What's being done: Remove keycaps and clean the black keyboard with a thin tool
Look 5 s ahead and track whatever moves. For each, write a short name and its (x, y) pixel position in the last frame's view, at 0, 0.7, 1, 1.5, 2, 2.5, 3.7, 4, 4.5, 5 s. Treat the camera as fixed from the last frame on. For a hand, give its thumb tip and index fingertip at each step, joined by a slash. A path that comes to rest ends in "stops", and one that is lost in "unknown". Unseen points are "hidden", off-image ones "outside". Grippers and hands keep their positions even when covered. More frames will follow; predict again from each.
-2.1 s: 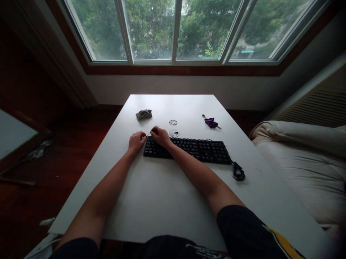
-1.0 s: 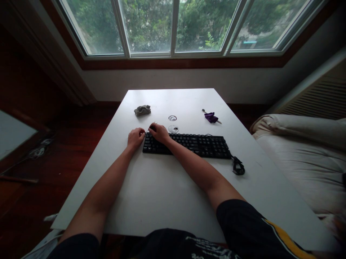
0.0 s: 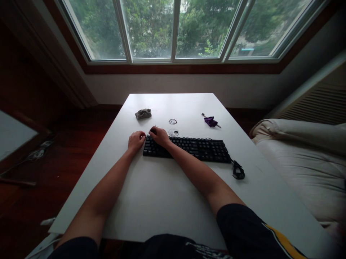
black wire keycap puller: (152, 131) (152, 131) (153, 130) (159, 126) stops
small black keycap: hidden hidden hidden (144, 135) (143, 135) (144, 134) (147, 131) (145, 129) (144, 126) (141, 126)
left hand: (144, 137)/(145, 136) (144, 137)/(145, 136) (144, 137)/(145, 136) (144, 138)/(146, 137) (144, 137)/(145, 136) (142, 138)/(145, 134) (145, 136)/(148, 134) (144, 133)/(147, 132) (144, 129)/(145, 126) (140, 128)/(142, 125)
right hand: (150, 133)/(150, 133) (150, 132)/(150, 133) (150, 131)/(151, 132) (156, 126)/(158, 127) stops

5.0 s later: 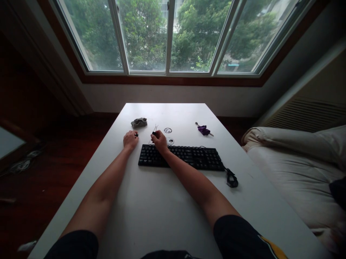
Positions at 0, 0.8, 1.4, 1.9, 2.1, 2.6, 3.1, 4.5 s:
black wire keycap puller: (154, 134) (154, 134) (154, 134) (154, 134) (154, 134) (152, 134) (151, 135) (145, 145)
black keyboard: (181, 156) (181, 156) (181, 156) (181, 156) (181, 156) (181, 156) (181, 156) (178, 163)
left hand: (136, 137)/(138, 134) (139, 137)/(137, 135) (136, 137)/(138, 135) (135, 137)/(137, 134) (135, 137)/(137, 135) (136, 136)/(138, 133) (136, 136)/(138, 133) (140, 146)/(143, 146)
right hand: (152, 135)/(154, 136) (152, 135)/(154, 136) (151, 135)/(154, 136) (151, 135)/(154, 136) (151, 135)/(154, 136) (150, 136)/(152, 138) (150, 137)/(151, 137) (145, 147)/(145, 147)

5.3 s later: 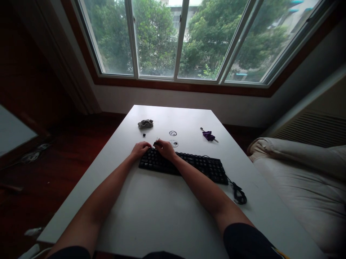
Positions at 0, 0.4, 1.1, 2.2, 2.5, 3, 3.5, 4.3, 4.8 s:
left hand: (148, 147)/(152, 148) (147, 147)/(152, 148) (150, 148)/(152, 146) (152, 150)/(153, 148) (152, 149)/(152, 147) (151, 147)/(152, 146) (151, 148)/(152, 146) (150, 146)/(151, 145) (145, 142)/(148, 141)

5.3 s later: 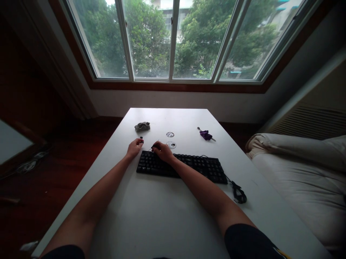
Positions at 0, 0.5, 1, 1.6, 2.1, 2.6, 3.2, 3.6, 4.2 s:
small black keycap: (142, 142) (143, 137) stops
left hand: (144, 143)/(144, 142) (145, 138)/(146, 137) (145, 135)/(145, 133) (142, 139)/(142, 135) (142, 139)/(142, 134) (143, 139)/(142, 135) (146, 140)/(148, 136) stops

